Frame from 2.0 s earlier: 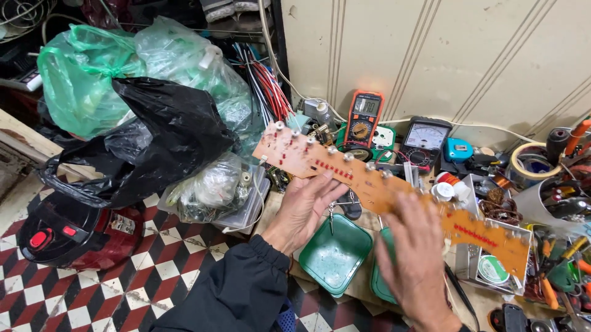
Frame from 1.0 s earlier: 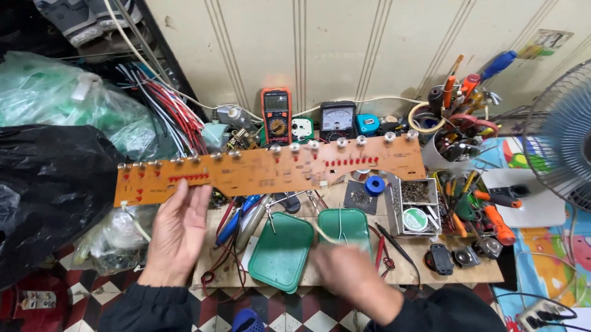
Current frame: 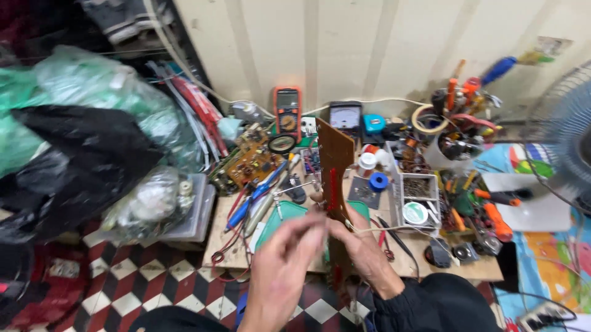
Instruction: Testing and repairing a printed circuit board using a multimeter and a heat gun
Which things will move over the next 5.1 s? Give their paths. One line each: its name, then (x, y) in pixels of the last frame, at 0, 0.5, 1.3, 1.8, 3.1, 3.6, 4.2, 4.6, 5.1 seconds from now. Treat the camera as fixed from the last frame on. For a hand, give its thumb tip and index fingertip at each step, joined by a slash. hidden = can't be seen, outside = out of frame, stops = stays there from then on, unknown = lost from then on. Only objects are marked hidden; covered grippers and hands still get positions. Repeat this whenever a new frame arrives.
long green and orange circuit board: (335, 203) (275, 210) (267, 225) (274, 222) (294, 227) (286, 233) (296, 233) stops
orange soldering gun: hidden hidden hidden hidden hidden outside outside outside (532, 323)
left hand: (319, 237)/(325, 224) (252, 220)/(254, 204) (202, 254)/(198, 236) (192, 242)/(191, 227) (271, 150)/(276, 151) (278, 149)/(282, 150) (290, 165)/(297, 160) (291, 166)/(296, 164) (287, 163)/(281, 153)
right hand: (327, 224)/(315, 202) (283, 248)/(288, 208) (257, 243)/(240, 198) (253, 236)/(244, 187) (481, 282)/(474, 275) (463, 294)/(458, 282) outside outside (521, 309)/(515, 293)

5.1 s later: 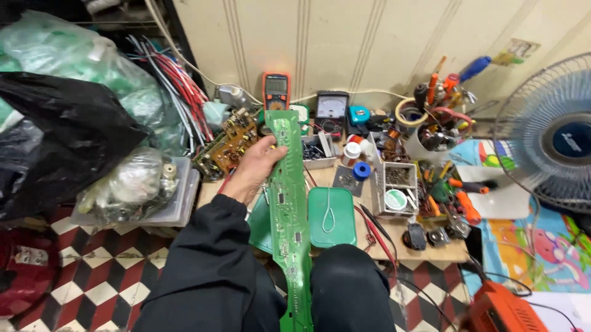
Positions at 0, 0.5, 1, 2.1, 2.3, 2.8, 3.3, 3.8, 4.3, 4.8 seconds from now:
long green and orange circuit board: (289, 217) (283, 213) (285, 212) (296, 211) (289, 212) (244, 200) (243, 205) (250, 212) (259, 227) (292, 219)
orange soldering gun: (499, 312) (447, 197) (440, 189) (435, 187) (440, 192) (423, 184) (397, 192) (397, 189) (401, 190) (402, 185)
left hand: (289, 149)/(281, 138) (281, 139)/(280, 138) (286, 139)/(285, 122) (313, 165)/(270, 128) (299, 156)/(264, 124) (209, 123)/(232, 95) (198, 126)/(246, 105) (231, 138)/(254, 139) (223, 129)/(241, 161) (268, 117)/(286, 153)
right hand: (489, 299)/(485, 285) (409, 206)/(427, 205) (418, 208)/(419, 221) (416, 204)/(422, 211) (418, 206)/(428, 205) (406, 199)/(422, 187) (390, 208)/(400, 203) (390, 202)/(399, 194) (385, 202)/(401, 195) (373, 194)/(387, 182)

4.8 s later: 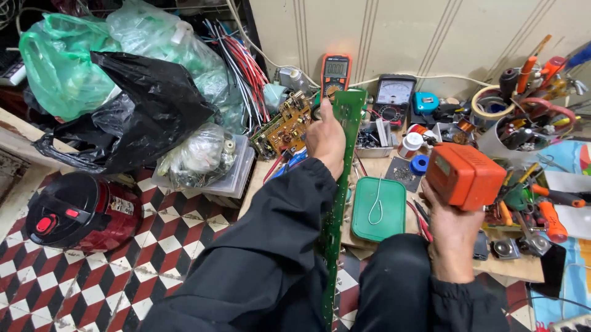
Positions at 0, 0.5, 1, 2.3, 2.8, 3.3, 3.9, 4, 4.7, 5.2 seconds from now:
long green and orange circuit board: (338, 203) (354, 167) (374, 230) (446, 281) (469, 273) (394, 226) (342, 209) (342, 208) (341, 204) (335, 202)
orange soldering gun: (464, 177) (500, 195) (505, 199) outside outside outside (537, 131) (522, 131) (454, 167) (455, 174)
left hand: (323, 101)/(338, 137) (324, 130)/(350, 158) (367, 216)/(360, 204) (435, 279)/(437, 263) (449, 276)/(447, 269) (400, 189)/(391, 182) (340, 161)/(332, 158) (341, 161)/(333, 158) (339, 161)/(339, 131) (332, 148)/(338, 127)
right hand: (428, 185)/(446, 175) (453, 195)/(479, 187) (455, 201)/(510, 184) outside outside (538, 237)/outside (464, 156)/(541, 95) (448, 151)/(478, 119) (407, 183)/(413, 172) (411, 191)/(459, 150)

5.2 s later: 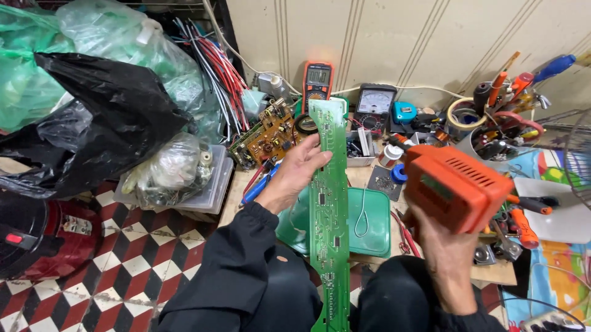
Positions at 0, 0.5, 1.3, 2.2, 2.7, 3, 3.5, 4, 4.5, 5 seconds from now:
long green and orange circuit board: (330, 214) (332, 219) (342, 214) stops
orange soldering gun: (454, 189) (429, 172) (419, 180) stops
left hand: (327, 159)/(332, 136) (331, 164)/(334, 139) (335, 152)/(339, 142) stops
right hand: (410, 205)/(458, 165) (393, 198)/(426, 152) (386, 199)/(411, 164) (385, 195)/(407, 162) (386, 196)/(410, 163) (384, 198)/(406, 164) (385, 198)/(410, 163) stops

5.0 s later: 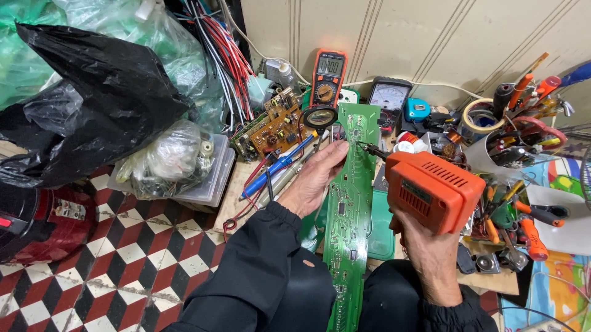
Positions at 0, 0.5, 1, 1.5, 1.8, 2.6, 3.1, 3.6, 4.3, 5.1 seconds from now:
long green and orange circuit board: (350, 219) (348, 220) (349, 221) (349, 220) (349, 221) (351, 222) (351, 221) (351, 221) (345, 227) (301, 188)
orange soldering gun: (434, 192) (432, 192) (433, 195) (437, 195) (436, 195) (442, 200) (459, 198) (460, 192) (510, 280) outside
left hand: (343, 152)/(350, 144) (343, 152)/(354, 145) (343, 152)/(351, 149) (352, 147)/(351, 145) (351, 146)/(351, 145) (343, 153)/(352, 148) (307, 177)/(313, 174) (303, 179)/(307, 174) (341, 205)/(344, 205) (301, 177)/(302, 172)
right hand: (396, 209)/(427, 172) (394, 209)/(423, 173) (395, 212)/(422, 178) (396, 216)/(426, 183) (389, 234)/(412, 213) (401, 213)/(404, 211) (410, 209)/(447, 176) (411, 205)/(456, 171) (482, 279)/(469, 282) outside

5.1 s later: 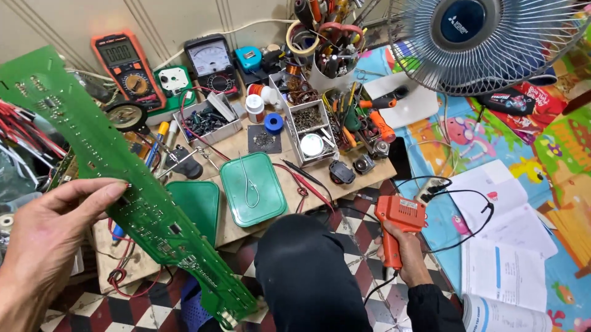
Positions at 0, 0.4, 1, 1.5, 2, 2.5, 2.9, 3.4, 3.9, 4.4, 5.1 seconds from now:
long green and orange circuit board: (139, 201) (129, 201) (112, 228) (86, 223) (97, 203) (87, 210) (86, 191) stops
orange soldering gun: (400, 216) (369, 188) (316, 120) (314, 115) stops
red and black multimeter probes: (303, 177) (303, 177) (303, 177) (303, 177) (303, 177) (303, 177) (296, 169) (306, 165) (311, 159) (194, 136) (297, 21)
left hand: (114, 193)/(119, 187) (114, 196)/(117, 193) (84, 223)/(91, 223) (60, 212)/(63, 213) (72, 174)/(74, 180) (42, 180)/(40, 179) (131, 157)/(132, 153) (128, 183)/(139, 171) (146, 162)/(153, 151) (122, 160)/(134, 145) (87, 171)/(106, 155)
right hand: (390, 224)/(383, 227) (359, 203)/(354, 212) (309, 130)/(311, 147) (338, 126)/(341, 126) (240, 200)/(247, 191) (271, 223)/(273, 222) (298, 191)/(299, 187) (314, 179)/(319, 168) (316, 180)/(324, 170) (179, 147)/(181, 153) (272, 43)/(269, 36)

